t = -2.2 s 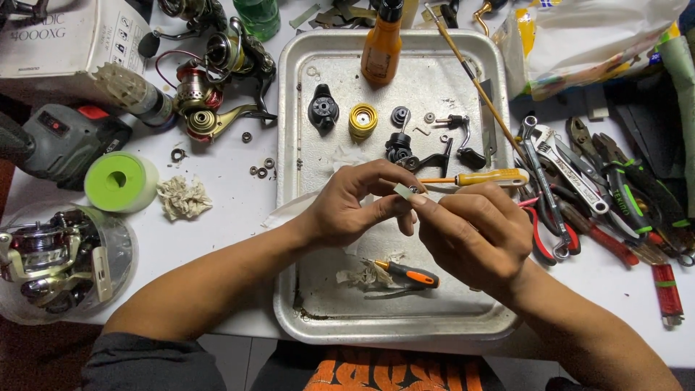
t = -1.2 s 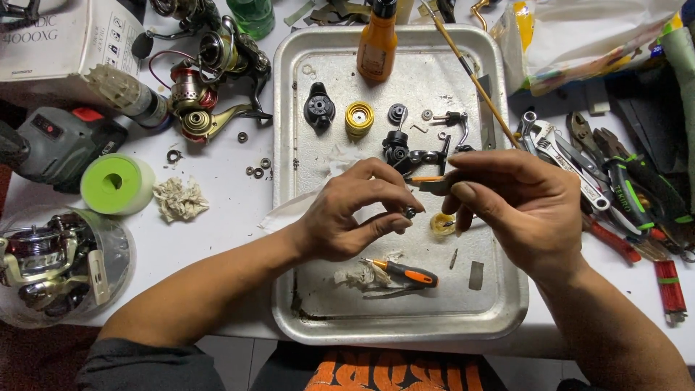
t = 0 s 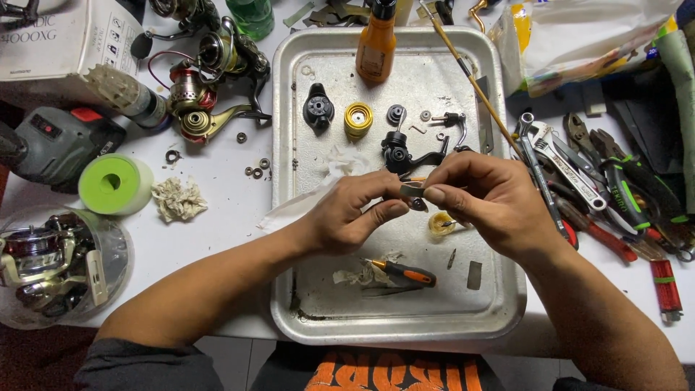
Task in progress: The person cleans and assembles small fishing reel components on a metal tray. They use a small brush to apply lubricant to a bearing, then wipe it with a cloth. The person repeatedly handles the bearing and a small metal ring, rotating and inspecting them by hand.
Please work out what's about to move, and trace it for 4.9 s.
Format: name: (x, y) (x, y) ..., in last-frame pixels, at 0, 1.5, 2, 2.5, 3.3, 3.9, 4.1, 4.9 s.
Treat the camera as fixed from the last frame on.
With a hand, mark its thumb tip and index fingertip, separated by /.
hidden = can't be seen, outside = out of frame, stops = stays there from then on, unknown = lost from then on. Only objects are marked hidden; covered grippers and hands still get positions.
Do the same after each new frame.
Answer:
small piece of sandpaper: (412, 190) (415, 199) (401, 228) (401, 241) (399, 229) (400, 218) stops
metal reel bail wire with roller and ring ends: (416, 203) (416, 225) (402, 251) (400, 264) (400, 247) (399, 238) stops
left hand: (404, 206)/(419, 206) (402, 214)/(418, 224) (399, 220)/(419, 229) (402, 229)/(424, 238) (397, 229)/(413, 240) (396, 218)/(413, 226) (396, 218)/(413, 226) (397, 215)/(418, 221)
right hand: (431, 195)/(427, 193) (431, 193)/(424, 193) (416, 221)/(413, 213) (419, 231)/(414, 217) (416, 228)/(408, 214) (412, 216)/(404, 205) stops

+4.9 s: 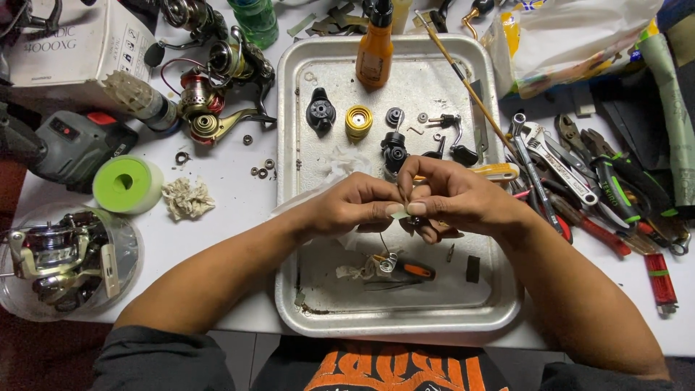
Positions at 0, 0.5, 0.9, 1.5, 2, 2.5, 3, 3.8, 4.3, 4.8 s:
small piece of sandpaper: (400, 213) (399, 221) (402, 218) (400, 218) (414, 200) (403, 198) (397, 212) (401, 215) (397, 211) (401, 208)
right hand: (409, 206)/(402, 196) (411, 211)/(404, 198) (412, 211)/(405, 200) (411, 209)/(402, 196) (429, 193)/(414, 177) (414, 194)/(411, 189) (406, 209)/(407, 206) stops

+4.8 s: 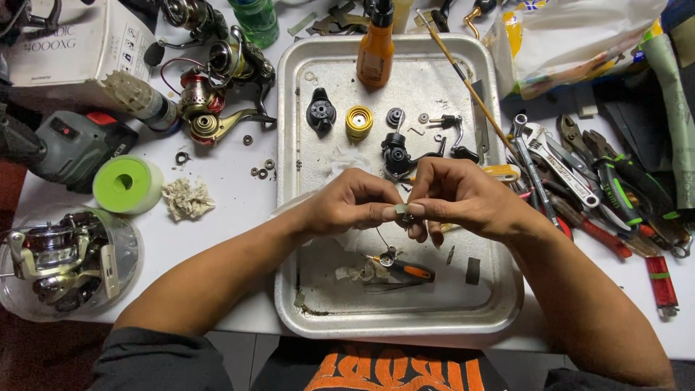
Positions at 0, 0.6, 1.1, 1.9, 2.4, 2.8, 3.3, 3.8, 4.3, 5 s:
small piece of sandpaper: (401, 210) (399, 204) (401, 217) (408, 184) (399, 225) (398, 233) (400, 228) (398, 229) (408, 211) (395, 217)
metal reel bail wire with roller and ring ends: (392, 227) (391, 225) (394, 233) (395, 209) (375, 249) (373, 253) (377, 250) (375, 249) (394, 229) (382, 239)
left hand: (398, 210)/(408, 217) (398, 206)/(410, 214) (399, 216)/(409, 224) (389, 199)/(399, 212) (396, 219)/(407, 228) (398, 224)/(412, 233) (397, 222)/(415, 230) (397, 222)/(412, 233) (395, 219)/(403, 233) (396, 210)/(410, 219)
right hand: (411, 213)/(412, 210) (408, 203)/(410, 202) (407, 214)/(411, 215) (423, 181)/(418, 180) (408, 220)/(407, 214) (407, 230)/(408, 214) (409, 222)/(410, 211) (405, 222)/(406, 211) (417, 206)/(415, 206) (405, 210)/(403, 204)

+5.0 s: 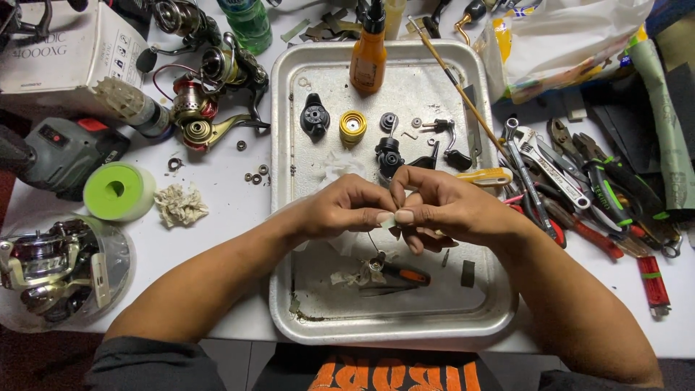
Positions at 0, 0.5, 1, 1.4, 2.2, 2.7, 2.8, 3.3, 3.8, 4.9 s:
small piece of sandpaper: (389, 222) (394, 214) (419, 160) (426, 165) (395, 204) (388, 204) (391, 204) (389, 199) stops
metal reel bail wire with roller and ring ends: (376, 243) (390, 228) (395, 199) (394, 187) (385, 223) (374, 237) (379, 230) stops
left hand: (390, 215)/(403, 223) (390, 212)/(403, 221) (382, 196)/(394, 207) (380, 184)/(395, 196) (389, 205)/(405, 217) (386, 210)/(395, 227) (385, 210)/(394, 229) (385, 205)/(396, 224) stops
right hand: (399, 215)/(396, 209) (405, 209)/(396, 200) (434, 159)/(426, 158) (442, 163)/(426, 155) (402, 210)/(393, 199) (391, 209)/(385, 202) (395, 211)/(388, 204) (396, 205)/(389, 196) stops

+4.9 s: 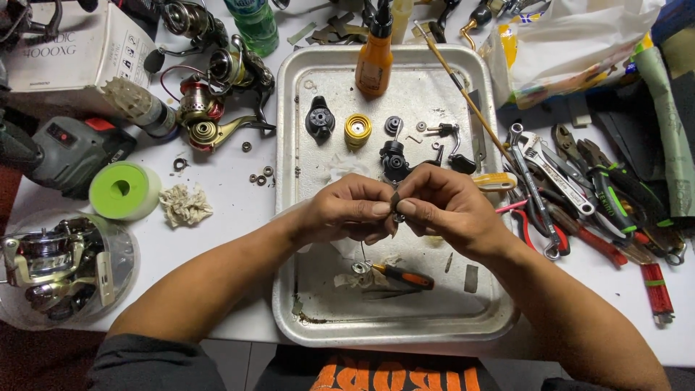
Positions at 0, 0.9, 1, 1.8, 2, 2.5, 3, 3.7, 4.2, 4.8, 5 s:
small piece of sandpaper: (395, 201) (394, 205) (390, 204) (392, 206) (393, 206) (394, 205) (391, 203) (422, 169) (420, 170) (432, 153) (439, 145)
metal reel bail wire with roller and ring ends: (380, 230) (380, 234) (379, 233) (380, 234) (380, 233) (381, 233) (381, 233) (390, 223) (392, 207) (400, 193) (403, 191)
left hand: (387, 208)/(396, 227) (391, 213)/(399, 233) (393, 213)/(402, 230) (391, 211)/(400, 230) (389, 212)/(397, 232) (388, 211)/(398, 230) (398, 211)/(406, 230) (384, 207)/(395, 224) (377, 190)/(393, 204) (375, 192)/(393, 187) (379, 196)/(396, 187)
right hand: (401, 204)/(395, 200) (401, 209)/(396, 205) (399, 208)/(395, 204) (401, 210)/(396, 206) (403, 211)/(397, 207) (402, 209)/(398, 205) (394, 208)/(391, 202) (430, 174)/(425, 170) (429, 175)/(426, 174) (438, 162)/(435, 156) (446, 153)/(444, 145)

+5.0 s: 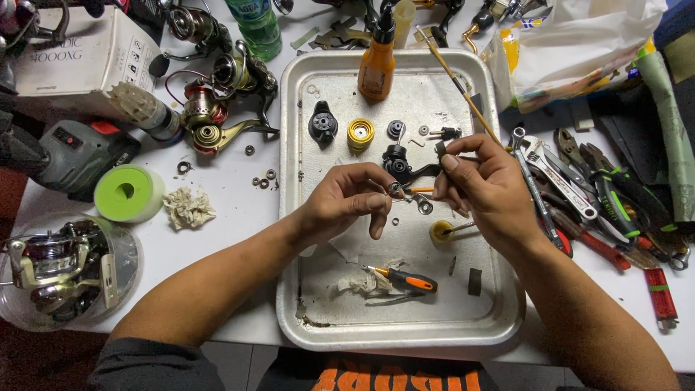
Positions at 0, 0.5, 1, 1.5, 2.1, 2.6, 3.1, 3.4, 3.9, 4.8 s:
small piece of sandpaper: (441, 150) (458, 190) (443, 212) (447, 224) hidden hidden hidden hidden hidden hidden
metal reel bail wire with roller and ring ends: (405, 195) (412, 193) (414, 209) (416, 245) (424, 249) (427, 255) (425, 265) (425, 269) (418, 264) (423, 277)
left hand: (381, 200)/(398, 192) (403, 204)/(418, 192) (405, 221)/(419, 220) (405, 248)/(416, 250) (417, 241)/(427, 251) (423, 250)/(430, 260) (421, 255)/(433, 264) (418, 258)/(431, 267) (410, 255)/(423, 264) (419, 269)/(432, 278)
right hand: (448, 158)/(446, 150) (466, 199)/(457, 190) (450, 219)/(442, 217) (457, 221)/(446, 228) (427, 241)/(428, 262) (410, 253)/(418, 277) (414, 256)/(427, 283) (411, 260)/(426, 285) (422, 244)/(421, 273) (415, 263)/(434, 293)

